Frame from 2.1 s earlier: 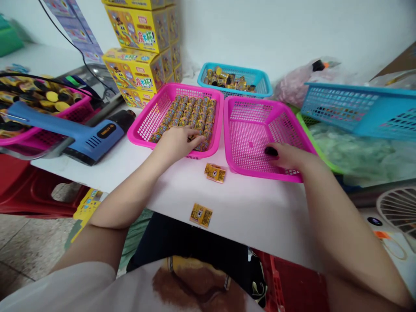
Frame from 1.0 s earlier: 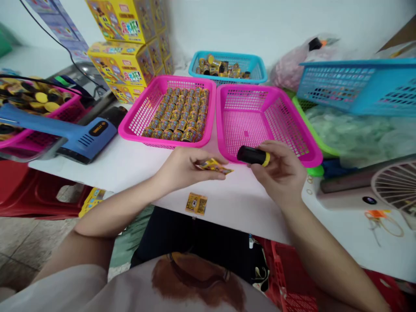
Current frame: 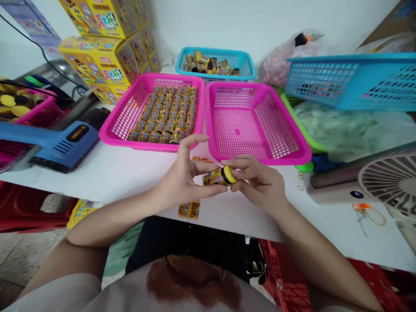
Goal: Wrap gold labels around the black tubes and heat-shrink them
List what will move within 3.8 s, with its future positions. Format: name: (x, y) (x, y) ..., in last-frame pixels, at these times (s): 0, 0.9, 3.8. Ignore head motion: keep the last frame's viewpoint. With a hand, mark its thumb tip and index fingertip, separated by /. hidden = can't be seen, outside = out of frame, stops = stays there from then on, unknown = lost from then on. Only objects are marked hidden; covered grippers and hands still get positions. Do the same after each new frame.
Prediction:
left hand: (227, 190)/(211, 144) (242, 193)/(219, 168) (162, 193)/(163, 183)
right hand: (229, 185)/(235, 179) (215, 193)/(223, 174) (192, 168)/(199, 150)

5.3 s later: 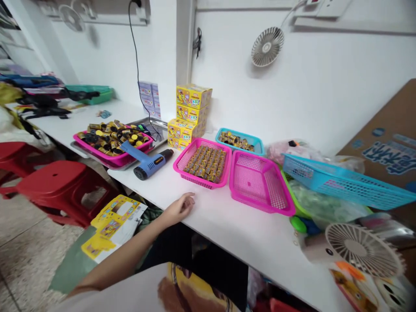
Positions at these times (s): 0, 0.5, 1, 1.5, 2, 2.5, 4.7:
blue heat gun: (151, 164) (151, 164) (149, 165) (119, 158) (115, 136) (145, 130) hidden
pink basket of gold-labeled tubes: (203, 163) (203, 163) (203, 162) (200, 172) (185, 181) (175, 174) (175, 174)
left hand: (191, 206)/(194, 196) (144, 176)/(136, 170) (150, 172)/(140, 166) (125, 179)/(118, 169) (111, 166)/(117, 161) (149, 165)/(167, 165) (177, 240)/(174, 230)

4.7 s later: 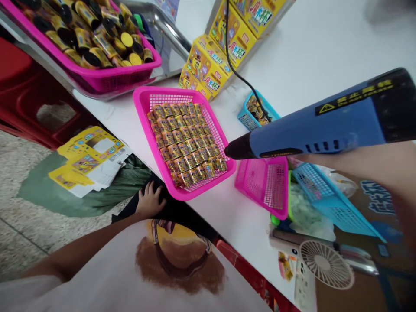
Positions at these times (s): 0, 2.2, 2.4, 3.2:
blue heat gun: hidden hidden (250, 129) (277, 123)
left hand: (164, 198)/(161, 187) (154, 204)/(145, 192) stops

